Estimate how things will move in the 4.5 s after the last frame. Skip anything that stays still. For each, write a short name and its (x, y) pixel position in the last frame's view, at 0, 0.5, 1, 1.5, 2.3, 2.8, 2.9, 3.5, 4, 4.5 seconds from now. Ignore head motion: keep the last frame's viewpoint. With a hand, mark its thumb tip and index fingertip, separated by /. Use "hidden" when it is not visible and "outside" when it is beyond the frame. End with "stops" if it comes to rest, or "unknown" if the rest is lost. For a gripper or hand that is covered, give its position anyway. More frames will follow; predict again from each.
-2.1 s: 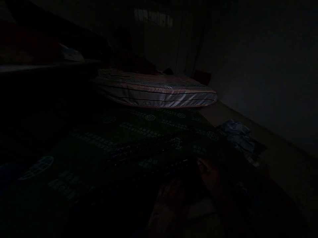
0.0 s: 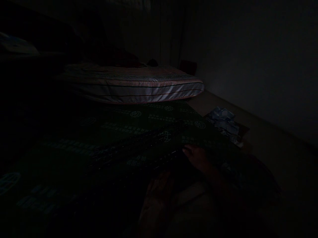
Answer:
right hand: (184, 150)/(182, 148) (183, 149)/(183, 148) (182, 150)/(183, 148) (180, 150)/(183, 147) (178, 147)/(184, 146) (178, 147)/(184, 145) (178, 147)/(184, 145) (177, 148)/(183, 146) (178, 146)/(184, 146) (180, 145)/(185, 146)

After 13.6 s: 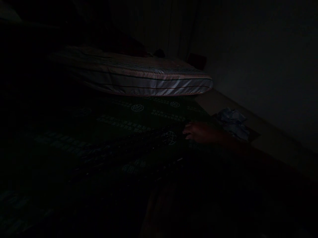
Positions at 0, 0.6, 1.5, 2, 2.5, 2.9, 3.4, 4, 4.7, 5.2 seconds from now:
small black fitting: (185, 133) (193, 159) (191, 158) (191, 158) (191, 159) (191, 158) (192, 158) hidden hidden hidden
right hand: (187, 138)/(185, 138) (197, 163)/(193, 163) (195, 162)/(192, 163) (194, 162)/(192, 163) (194, 163)/(190, 163) (194, 163)/(189, 163) (195, 163)/(188, 160) (195, 171)/(192, 160) (191, 172)/(189, 162) (190, 171)/(189, 161)

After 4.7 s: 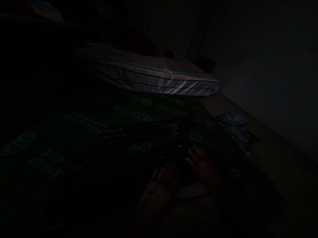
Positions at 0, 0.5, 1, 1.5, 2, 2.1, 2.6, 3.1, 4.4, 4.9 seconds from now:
right hand: (187, 158)/(187, 150) (187, 156)/(187, 150) (188, 157)/(188, 149) (188, 157)/(188, 149) (190, 156)/(194, 145) stops

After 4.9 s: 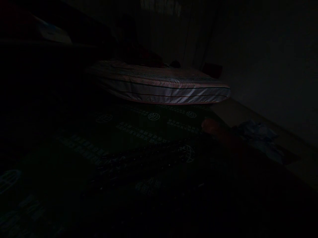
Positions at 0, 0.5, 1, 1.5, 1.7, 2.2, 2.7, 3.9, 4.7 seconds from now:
small black fitting: (203, 128) (216, 150) outside outside outside outside outside outside outside
right hand: (204, 127)/(203, 129) (218, 154)/(214, 155) outside outside outside outside outside outside outside/(215, 237)

